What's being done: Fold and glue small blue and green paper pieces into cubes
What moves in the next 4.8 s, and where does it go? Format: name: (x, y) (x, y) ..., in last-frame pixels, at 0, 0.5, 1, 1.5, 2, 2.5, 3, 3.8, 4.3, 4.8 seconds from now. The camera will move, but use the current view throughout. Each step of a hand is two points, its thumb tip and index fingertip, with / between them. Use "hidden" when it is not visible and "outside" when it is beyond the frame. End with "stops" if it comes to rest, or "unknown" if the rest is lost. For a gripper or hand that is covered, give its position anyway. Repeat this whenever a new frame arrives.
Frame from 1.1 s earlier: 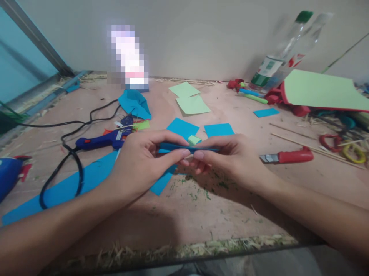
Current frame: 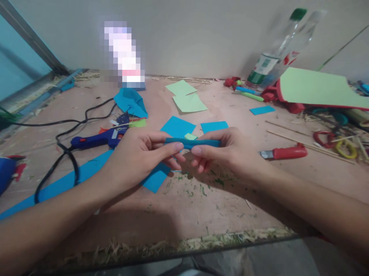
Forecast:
blue paper strip: (191, 143) (191, 142) (184, 143) (188, 140) (190, 143) (188, 144) (187, 146) (187, 153) stops
left hand: (188, 146)/(186, 157) (183, 143)/(175, 163) (180, 141)/(172, 160) (186, 140)/(177, 158) (187, 142)/(191, 154) (184, 136)/(188, 147) (185, 141)/(185, 146) (190, 150)/(183, 166) (185, 149)/(180, 168) (187, 149)/(179, 169)
right hand: (187, 149)/(190, 155) (187, 147)/(197, 161) (189, 146)/(196, 159) (196, 138)/(192, 136) (193, 140)/(193, 142) (195, 142)/(188, 138) (192, 143)/(187, 140) (186, 145)/(190, 155) (185, 151)/(195, 165) (183, 152)/(192, 169)

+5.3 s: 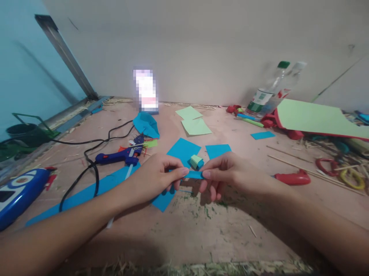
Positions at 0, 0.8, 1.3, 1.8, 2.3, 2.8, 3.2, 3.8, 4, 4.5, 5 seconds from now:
blue paper strip: (195, 175) (195, 172) (193, 176) (195, 176) (197, 181) (198, 180) (196, 169) (193, 158) (194, 156) (193, 157) (194, 160)
left hand: (192, 170)/(179, 187) (192, 174)/(191, 182) (192, 176)/(192, 184) (191, 178)/(194, 178) (193, 183)/(192, 182) (194, 179)/(193, 184) (191, 167)/(188, 174) (190, 155)/(184, 161) (190, 155)/(182, 159) (187, 157)/(180, 157) (189, 162)/(188, 161)
right hand: (196, 174)/(202, 191) (193, 176)/(195, 182) (192, 178)/(191, 187) (193, 178)/(198, 188) (194, 177)/(199, 189) (194, 177)/(200, 190) (195, 177)/(196, 169) (202, 158)/(201, 161) (203, 155)/(202, 156) (203, 157)/(202, 155) (202, 162)/(203, 161)

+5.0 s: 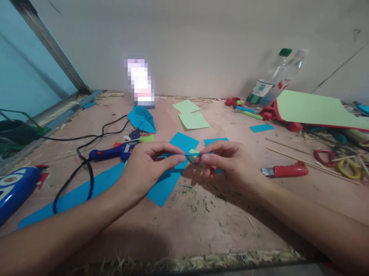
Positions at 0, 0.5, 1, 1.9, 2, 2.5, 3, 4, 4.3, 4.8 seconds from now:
blue paper strip: (192, 154) (190, 153) (191, 154) (194, 166) (195, 166) (193, 169) (189, 170) (192, 168) (192, 161) (192, 160)
left hand: (187, 156)/(186, 155) (184, 151)/(183, 152) (185, 155)/(189, 158) (189, 164)/(193, 167) (190, 165)/(193, 169) (192, 167)/(194, 172) (192, 171)/(194, 175) (188, 167)/(186, 172) (184, 159)/(182, 168) (183, 159)/(184, 167)
right hand: (200, 156)/(201, 155) (198, 156)/(198, 153) (200, 158)/(194, 152) (193, 169)/(189, 171) (193, 169)/(189, 174) (193, 171)/(187, 176) (193, 174)/(187, 179) (196, 171)/(192, 176) (201, 164)/(195, 168) (203, 162)/(198, 165)

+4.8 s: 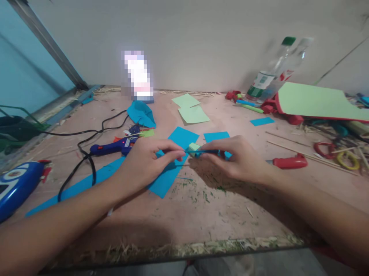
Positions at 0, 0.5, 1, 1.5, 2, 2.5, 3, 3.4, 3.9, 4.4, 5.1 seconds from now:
blue paper strip: (193, 153) (193, 163) (193, 159) (193, 146) (195, 148) (194, 150) (194, 158) (193, 164) (192, 156) (193, 161) (195, 159)
left hand: (184, 152)/(184, 159) (192, 164)/(193, 167) (189, 156)/(188, 165) (182, 144)/(179, 155) (184, 148)/(181, 157) (184, 148)/(179, 159) (187, 157)/(185, 164) (188, 164)/(187, 170) (187, 158)/(188, 163) (189, 161)/(191, 165) (191, 163)/(192, 169)
right hand: (203, 154)/(199, 158) (195, 166)/(191, 172) (199, 159)/(197, 167) (206, 147)/(202, 156) (207, 146)/(204, 156) (204, 150)/(207, 163) (203, 155)/(199, 162) (197, 163)/(193, 169) (199, 158)/(195, 161) (195, 162)/(190, 166) (198, 158)/(194, 163)

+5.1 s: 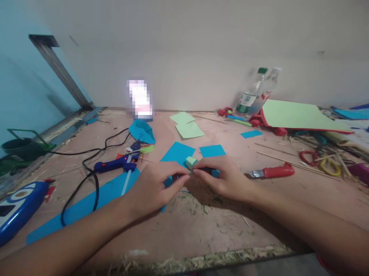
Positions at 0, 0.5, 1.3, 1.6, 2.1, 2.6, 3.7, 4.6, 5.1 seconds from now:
left hand: (187, 175)/(188, 181) (186, 168)/(190, 174) (188, 173)/(190, 178) (185, 170)/(186, 173) (185, 169)/(188, 174) (186, 172)/(187, 178) (192, 194)/(188, 193) (191, 179)/(186, 174) (190, 178)/(192, 176)
right hand: (194, 170)/(190, 175) (192, 173)/(189, 178) (193, 175)/(184, 181) (195, 174)/(184, 169) (190, 174)/(185, 176) (192, 173)/(186, 176) (192, 187)/(187, 190) (191, 175)/(187, 177) (190, 175)/(190, 178)

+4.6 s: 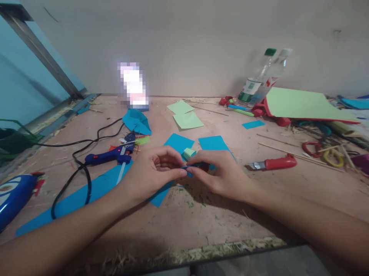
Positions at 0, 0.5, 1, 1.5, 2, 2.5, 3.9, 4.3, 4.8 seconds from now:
blue paper strip: (188, 169) (189, 169) (193, 177) (191, 168) (193, 166) (192, 167) (188, 172) (191, 168) (186, 173)
left hand: (189, 172)/(184, 166) (189, 171)/(190, 168) (189, 171)/(188, 170) (186, 163)/(182, 170) (183, 162)/(185, 167) (184, 167)/(187, 168) (187, 173)/(190, 167) (187, 169)/(188, 168) (187, 167)/(186, 173)

